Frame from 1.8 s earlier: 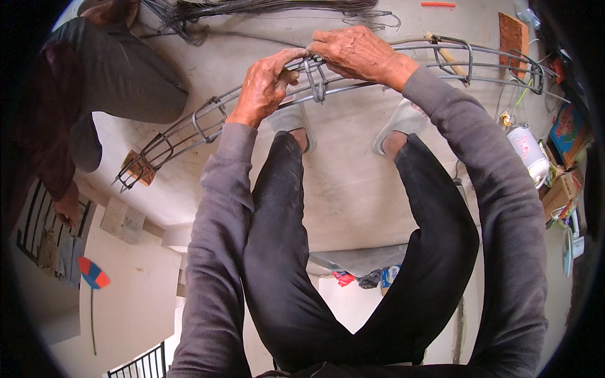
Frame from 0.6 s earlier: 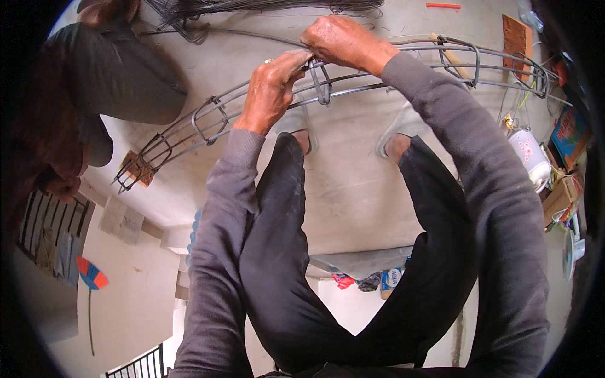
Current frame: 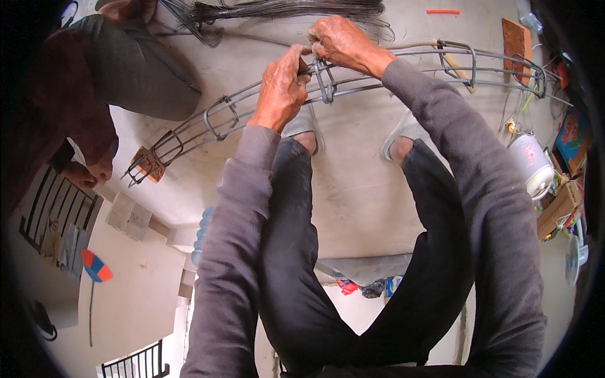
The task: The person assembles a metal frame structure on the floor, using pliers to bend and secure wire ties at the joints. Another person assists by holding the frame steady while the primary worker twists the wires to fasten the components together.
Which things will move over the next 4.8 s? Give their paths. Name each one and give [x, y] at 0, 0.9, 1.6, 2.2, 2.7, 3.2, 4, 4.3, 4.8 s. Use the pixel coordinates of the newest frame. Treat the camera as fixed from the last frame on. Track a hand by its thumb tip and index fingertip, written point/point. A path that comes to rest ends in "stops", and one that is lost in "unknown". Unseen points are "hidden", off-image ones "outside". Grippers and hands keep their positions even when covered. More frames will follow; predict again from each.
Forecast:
left hand: [307, 75]/[309, 59] [308, 73]/[314, 57] [307, 71]/[309, 60] [317, 73]/[316, 62] [317, 68]/[309, 59] [315, 69]/[312, 58] [311, 68]/[315, 57] [322, 70]/[319, 57] [326, 74]/[318, 62]
right hand: [319, 44]/[323, 42] [329, 65]/[323, 48] [319, 58]/[315, 48] [321, 62]/[317, 50] [327, 52]/[327, 46] [337, 64]/[319, 48] [331, 60]/[317, 52] [328, 61]/[317, 53] [329, 65]/[323, 54]

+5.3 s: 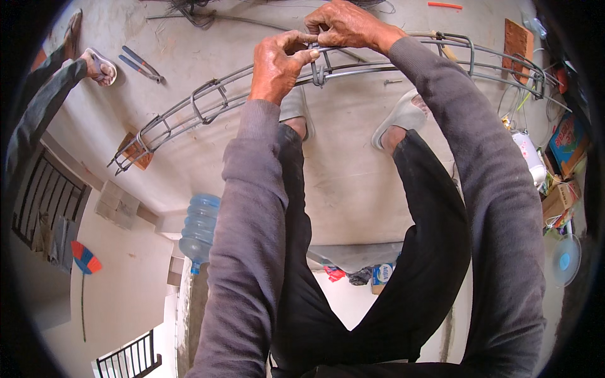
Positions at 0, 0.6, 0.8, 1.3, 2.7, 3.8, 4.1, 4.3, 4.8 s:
bunch of thin tie wire: [369, 8] [370, 10] [367, 11] [372, 14] [391, 37] [361, 79] [329, 57] [337, 56] [334, 59]
left hand: [317, 53]/[313, 42] [304, 36]/[301, 38] [304, 36]/[300, 38] [307, 40]/[303, 42] [315, 53]/[313, 47] [319, 52]/[317, 46] [315, 51]/[314, 45] [311, 54]/[314, 44] [306, 55]/[311, 39]
right hand: [314, 36]/[320, 31] [316, 22]/[319, 24] [316, 24]/[318, 25] [315, 24]/[316, 22] [325, 53]/[332, 53] [338, 46]/[340, 42] [320, 38]/[316, 48] [361, 30]/[346, 32] [310, 84]/[320, 38]

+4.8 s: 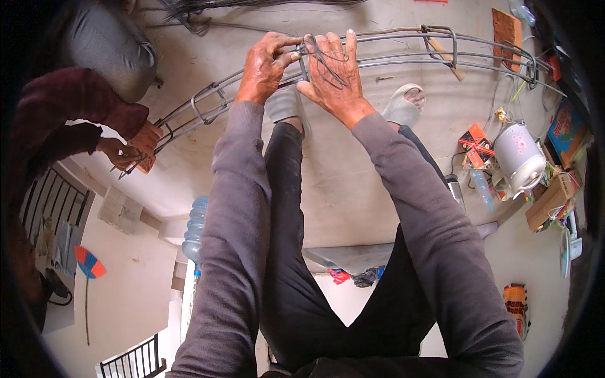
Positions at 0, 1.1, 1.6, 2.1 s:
bunch of thin tie wire: [323, 59] [323, 42] stops
right hand: [303, 83]/[310, 40] [335, 69]/[325, 67] [325, 61]/[312, 60] [321, 65]/[309, 64]

